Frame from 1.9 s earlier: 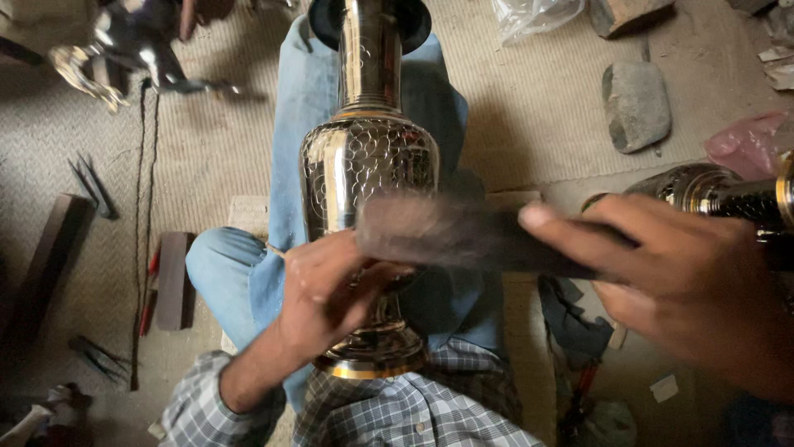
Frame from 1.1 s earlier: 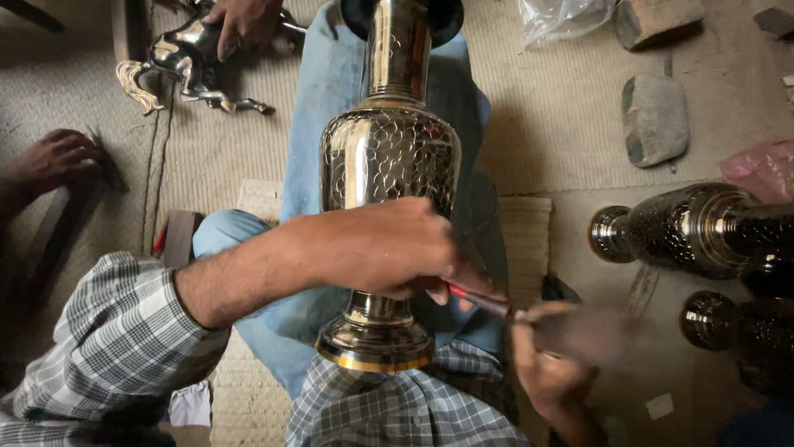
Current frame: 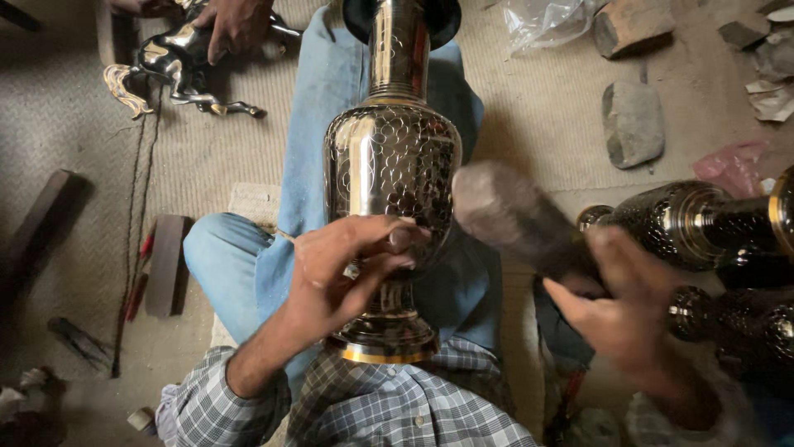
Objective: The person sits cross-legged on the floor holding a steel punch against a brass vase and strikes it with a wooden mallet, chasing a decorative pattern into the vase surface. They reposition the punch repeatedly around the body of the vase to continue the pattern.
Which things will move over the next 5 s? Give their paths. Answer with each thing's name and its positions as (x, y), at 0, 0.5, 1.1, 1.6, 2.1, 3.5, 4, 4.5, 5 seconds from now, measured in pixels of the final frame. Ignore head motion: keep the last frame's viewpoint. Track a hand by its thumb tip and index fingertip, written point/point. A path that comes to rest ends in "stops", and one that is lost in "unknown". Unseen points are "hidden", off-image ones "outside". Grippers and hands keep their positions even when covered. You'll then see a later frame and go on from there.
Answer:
dark wooden mallet stick: (527, 230) (482, 247) (471, 263) (492, 246) (524, 260) (606, 351) (587, 317) (635, 370) (547, 334)
steel punch with red grip: (398, 241) hidden hidden hidden hidden hidden (467, 259) (463, 264) (460, 299)
left hand: (399, 254)/(404, 220) (378, 272)/(375, 248) (367, 293)/(355, 268) (374, 279)/(363, 249) (395, 267)/(425, 245) (329, 439)/outside (448, 274)/(473, 255) (447, 273)/(480, 256) (436, 306)/(493, 306)
right hand: (546, 277)/(591, 228) (592, 281)/(515, 228) (605, 302)/(520, 260) (618, 286)/(553, 223) (594, 312)/(588, 230) (472, 310)/(559, 270) (502, 325)/(544, 314) (543, 341)/(626, 339) (489, 315)/(523, 311)

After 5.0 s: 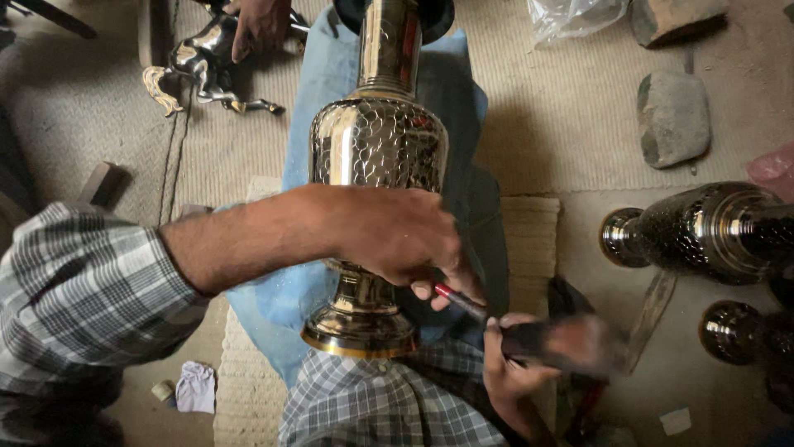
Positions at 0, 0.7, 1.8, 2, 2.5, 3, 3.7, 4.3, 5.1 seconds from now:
dark wooden mallet stick: (561, 343) (530, 343) (557, 336) (561, 341) (551, 260) (610, 198) (520, 236) (502, 276) (515, 266)
steel punch with red grip: (458, 299) (464, 292) (463, 286) (463, 284) (400, 206) (396, 229) (422, 237) (434, 258) (447, 242)
left hand: (432, 305)/(492, 309) (454, 293)/(470, 305) (439, 294)/(493, 291) (433, 286)/(487, 281) (391, 237)/(396, 186) (384, 243)/(394, 207) (395, 256)/(425, 216) (377, 274)/(445, 244) (414, 252)/(454, 233)
right hand: (500, 319)/(537, 317) (497, 320)/(509, 323) (501, 310)/(525, 306) (502, 317)/(525, 311) (507, 290)/(549, 272) (581, 278)/(642, 208) (553, 299)/(572, 227) (526, 317)/(543, 274) (528, 315)/(562, 278)

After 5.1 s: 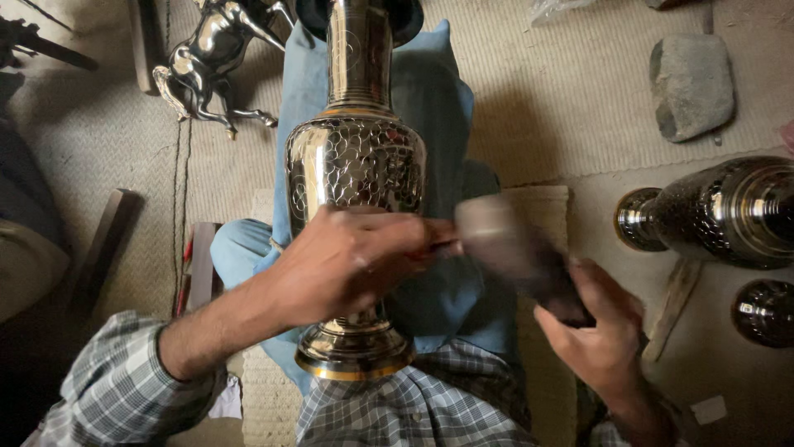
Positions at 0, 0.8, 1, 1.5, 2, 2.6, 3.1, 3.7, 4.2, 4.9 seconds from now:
dark wooden mallet stick: (524, 261) (528, 308) (532, 318) (612, 332) (548, 300) (572, 272) (631, 207) (561, 226) (577, 253) (560, 256)
steel punch with red grip: (443, 248) (461, 296) (459, 299) (469, 287) (472, 276) (466, 253) (400, 228) (336, 189) (396, 191) (459, 196)
left hand: (411, 259)/(448, 239) (429, 305)/(483, 301) (423, 305)/(479, 298) (440, 297)/(493, 291) (446, 281)/(497, 274) (409, 273)/(471, 233) (393, 249)/(386, 215) (357, 224)/(362, 195) (391, 233)/(392, 185) (437, 224)/(468, 174)
right hand: (540, 310)/(572, 271) (503, 323)/(517, 316) (496, 321)/(505, 319) (516, 328)/(597, 311) (508, 321)/(532, 309) (534, 301)/(542, 288) (583, 268)/(608, 243) (544, 274)/(592, 199) (457, 302)/(488, 244) (502, 306)/(523, 297)

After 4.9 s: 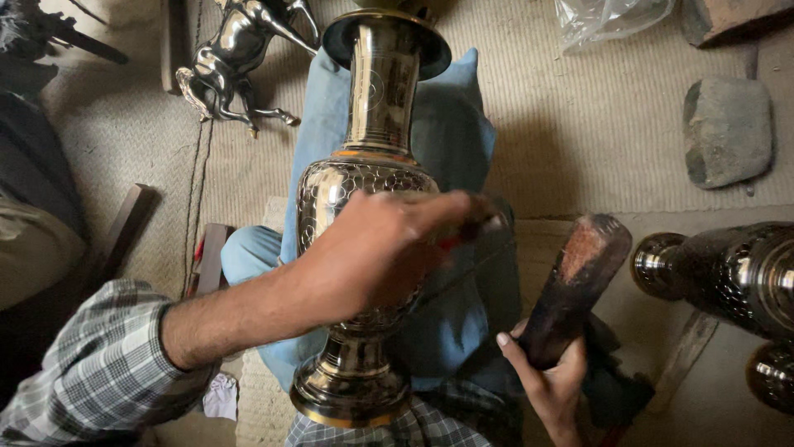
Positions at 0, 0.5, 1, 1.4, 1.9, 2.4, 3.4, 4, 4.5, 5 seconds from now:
dark wooden mallet stick: (571, 292) (578, 293) (643, 312) (636, 311) (551, 280) (549, 273) (558, 220) (594, 185) (520, 235) (586, 281)
steel punch with red grip: (471, 232) (482, 245) (485, 261) (487, 264) (488, 264) (487, 254) (463, 235) (431, 245) (412, 252) (410, 236)
left hand: (446, 258)/(482, 212) (470, 261)/(514, 220) (464, 285)/(519, 244) (467, 287)/(522, 251) (476, 283)/(518, 251) (468, 275)/(502, 241) (422, 262)/(467, 212) (401, 279)/(438, 214) (395, 274)/(419, 209) (408, 264)/(412, 209)
right hand: (506, 336)/(528, 329) (514, 335)/(539, 323) (543, 327)/(605, 305) (538, 327)/(607, 297) (519, 324)/(538, 311) (533, 319)/(558, 296) (560, 294)/(571, 270) (571, 273)/(586, 219) (578, 295)/(552, 210) (432, 328)/(446, 297)

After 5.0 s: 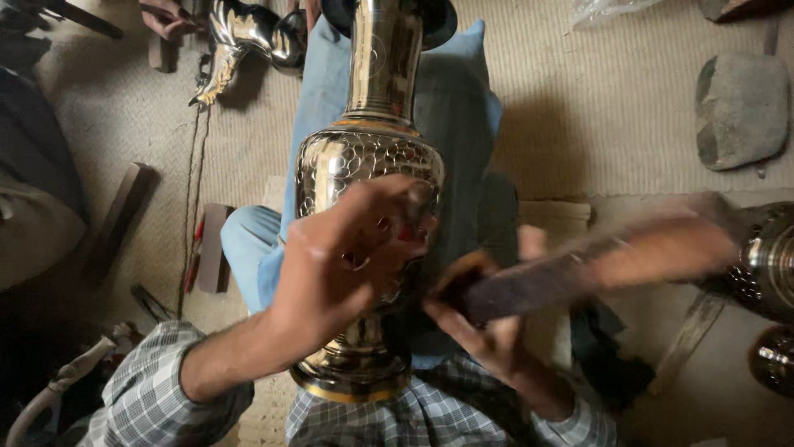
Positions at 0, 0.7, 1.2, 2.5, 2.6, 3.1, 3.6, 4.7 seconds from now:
dark wooden mallet stick: (589, 263) (705, 235) (537, 251) (553, 231) (554, 227) (573, 273) (596, 347) (563, 230)
steel punch with red grip: (412, 214) (442, 228) (475, 244) (454, 247) (455, 252) (465, 229) (475, 299) (455, 235)
left hand: (409, 243)/(414, 185) (426, 245)/(456, 211) (438, 271)/(483, 229) (408, 277)/(455, 225) (403, 277)/(460, 228) (447, 246)/(482, 212) (444, 311)/(502, 306) (404, 259)/(463, 209)
right hand: (433, 309)/(448, 278) (595, 282)/(629, 245) (536, 307)/(557, 281) (561, 290)/(577, 250) (559, 295)/(576, 246) (516, 313)/(549, 297) (514, 342)/(546, 335) (574, 286)/(588, 254)

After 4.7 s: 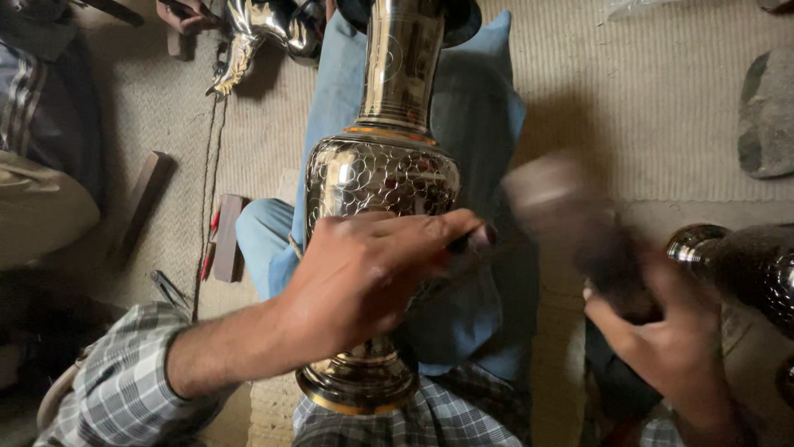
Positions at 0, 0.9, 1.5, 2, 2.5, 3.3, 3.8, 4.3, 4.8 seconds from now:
dark wooden mallet stick: (583, 236) (556, 228) (742, 158) (617, 204) (551, 288) (636, 344) (601, 315) (555, 253) (551, 226)
steel punch with red grip: (469, 242) (433, 245) (409, 221) (472, 229) (490, 271) (494, 298) (495, 283) (425, 213) (420, 241)
left hand: (415, 263)/(478, 217) (425, 262)/(443, 222) (409, 248)/(399, 204) (430, 249)/(477, 212) (462, 288)/(523, 260) (462, 301)/(509, 299) (463, 285)/(515, 277) (415, 247)/(422, 193) (426, 250)/(426, 208)
right hand: (592, 295)/(609, 262) (619, 288)/(628, 197) (636, 251)/(660, 229) (593, 294)/(606, 232) (540, 327)/(566, 307) (529, 351)/(607, 333) (527, 335)/(562, 320) (555, 301)/(593, 248) (624, 286)/(635, 206)

